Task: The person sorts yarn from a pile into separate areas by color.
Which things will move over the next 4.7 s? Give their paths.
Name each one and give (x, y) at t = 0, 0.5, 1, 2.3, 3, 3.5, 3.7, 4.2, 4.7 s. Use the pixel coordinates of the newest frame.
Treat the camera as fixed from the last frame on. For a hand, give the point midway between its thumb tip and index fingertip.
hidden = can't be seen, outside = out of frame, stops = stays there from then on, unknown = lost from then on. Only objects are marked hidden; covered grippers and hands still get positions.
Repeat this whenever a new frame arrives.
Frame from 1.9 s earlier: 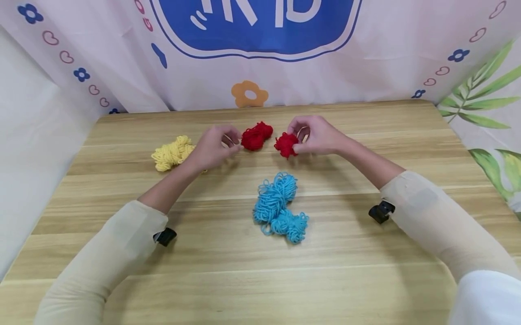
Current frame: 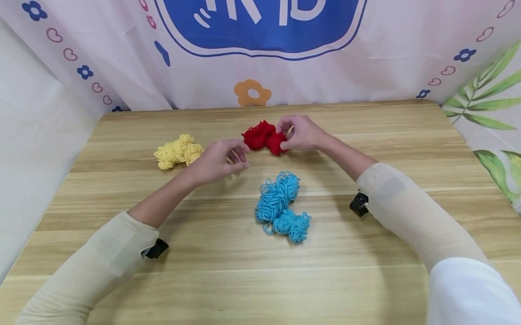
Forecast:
left hand: (241, 162) (242, 163) (245, 165) (262, 172) (263, 177) (265, 180) (266, 181) (270, 186) (270, 185)
right hand: (272, 141) (272, 141) (273, 141) (294, 153) (300, 168) (301, 179) (300, 184) (299, 195) (296, 209)

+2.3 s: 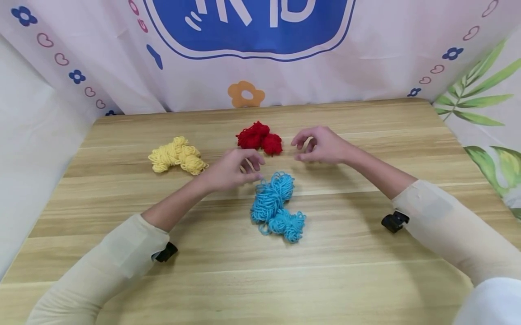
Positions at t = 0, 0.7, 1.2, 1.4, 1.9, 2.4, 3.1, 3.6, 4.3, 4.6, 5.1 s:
small blue yarn bundle: (287, 225) (287, 225) (287, 225) (287, 225) (287, 225) (287, 225) (289, 224) (303, 209) (313, 185) (315, 178) (319, 163)
left hand: (256, 173) (257, 177) (259, 181) (260, 182) (264, 186) (264, 185) (264, 183) (266, 185) (267, 187) stops
right hand: (288, 153) (294, 167) (295, 179) (294, 184) (293, 194) (290, 209) (294, 217) (308, 200) (319, 181) (321, 173) (324, 159)

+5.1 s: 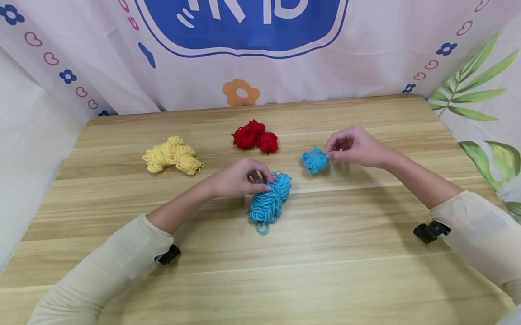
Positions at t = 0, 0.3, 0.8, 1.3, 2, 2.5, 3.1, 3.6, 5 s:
small blue yarn bundle: (315, 161) (318, 151) (321, 141) (321, 133) (328, 128) (332, 128) stops
right hand: (320, 157) (322, 147) (325, 137) (326, 130) (332, 125) (337, 124) (343, 126) (342, 129) (337, 126)

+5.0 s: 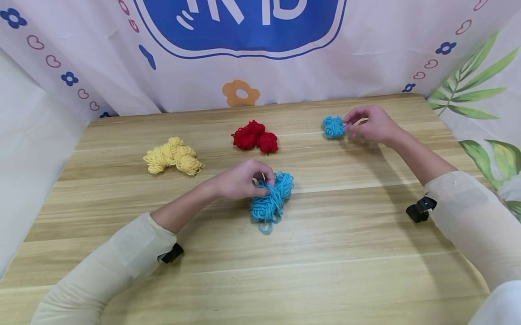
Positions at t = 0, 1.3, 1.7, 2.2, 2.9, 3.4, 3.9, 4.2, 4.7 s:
large blue yarn bundle: (272, 197) (279, 186) (283, 182) (288, 174) (297, 159) (302, 153) (305, 149) (306, 146) (308, 141)
left hand: (263, 191) (271, 178) (273, 174) (277, 166) (286, 151) (289, 145) (292, 141) (293, 140) (296, 135)
right hand: (337, 126) (336, 127) (337, 127) (340, 126) (343, 127) (343, 131) (345, 136) (346, 137) (346, 143)

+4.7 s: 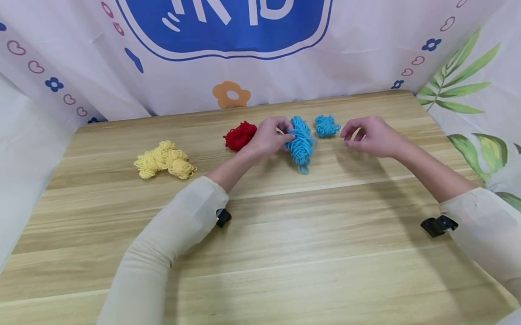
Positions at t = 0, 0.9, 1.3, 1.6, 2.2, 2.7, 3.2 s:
large blue yarn bundle: (300, 141) (302, 136) (306, 133) (308, 131) stops
left hand: (287, 135) (289, 129) (292, 127) stops

